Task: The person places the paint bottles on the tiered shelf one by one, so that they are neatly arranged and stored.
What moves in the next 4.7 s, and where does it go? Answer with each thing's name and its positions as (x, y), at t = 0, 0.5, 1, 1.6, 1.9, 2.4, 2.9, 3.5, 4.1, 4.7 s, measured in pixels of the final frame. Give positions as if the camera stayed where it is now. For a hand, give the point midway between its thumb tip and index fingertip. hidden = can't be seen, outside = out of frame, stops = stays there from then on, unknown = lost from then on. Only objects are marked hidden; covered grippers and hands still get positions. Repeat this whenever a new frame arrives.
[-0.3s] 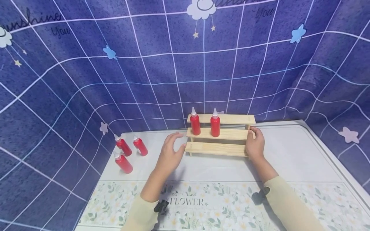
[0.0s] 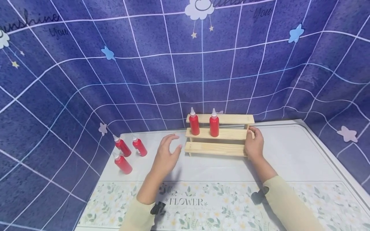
left hand: (176, 141) (169, 142) (160, 144) (147, 146) (136, 143) (129, 147) (123, 150) (113, 152) (117, 157) (117, 158)

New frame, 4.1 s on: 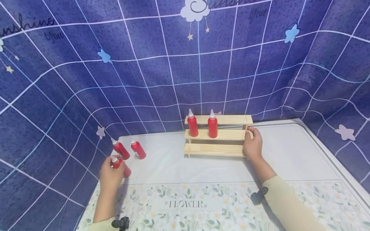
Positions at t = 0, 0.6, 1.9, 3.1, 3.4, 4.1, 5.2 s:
red paint bottle with white nozzle: (120, 166) (121, 166) (126, 165) (145, 162) (150, 162) (161, 160) (182, 157)
left hand: (115, 160) (116, 161) (122, 162) (142, 158) (146, 157) (160, 155) (180, 152)

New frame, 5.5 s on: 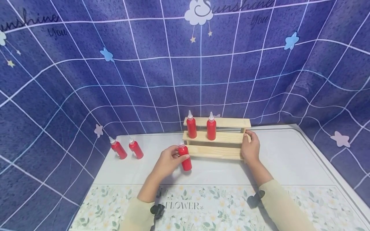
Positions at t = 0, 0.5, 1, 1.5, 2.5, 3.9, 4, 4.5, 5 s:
red paint bottle with white nozzle: (184, 157) (192, 155) (197, 153) (203, 151) (215, 150) (224, 144) (225, 142) (228, 139) (229, 135)
left hand: (183, 152) (190, 151) (196, 150) (202, 150) (214, 150) (223, 142) (223, 142) (227, 139) (226, 135)

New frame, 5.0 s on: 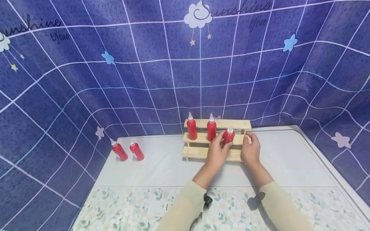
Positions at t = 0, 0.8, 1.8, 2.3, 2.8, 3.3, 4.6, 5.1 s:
red paint bottle with white nozzle: (229, 137) (232, 131) stops
left hand: (227, 137) (227, 133) (228, 133) (229, 133) (229, 133) (229, 136) (226, 145) (223, 147)

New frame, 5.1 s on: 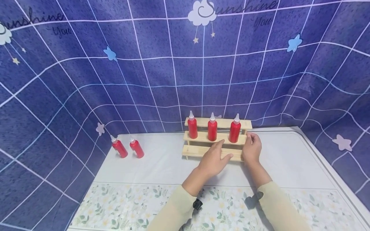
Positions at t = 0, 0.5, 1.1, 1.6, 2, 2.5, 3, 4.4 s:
left hand: (223, 146) (221, 145) (217, 144) (210, 141) (204, 141) (200, 141) (196, 140) (183, 137)

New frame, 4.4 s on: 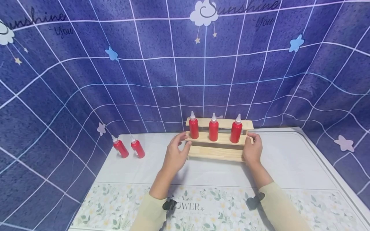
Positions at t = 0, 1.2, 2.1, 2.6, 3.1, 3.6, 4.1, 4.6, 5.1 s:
left hand: (185, 137) (170, 134) (152, 133) (143, 134) (131, 134) (127, 135) (129, 139) (130, 142) (131, 142)

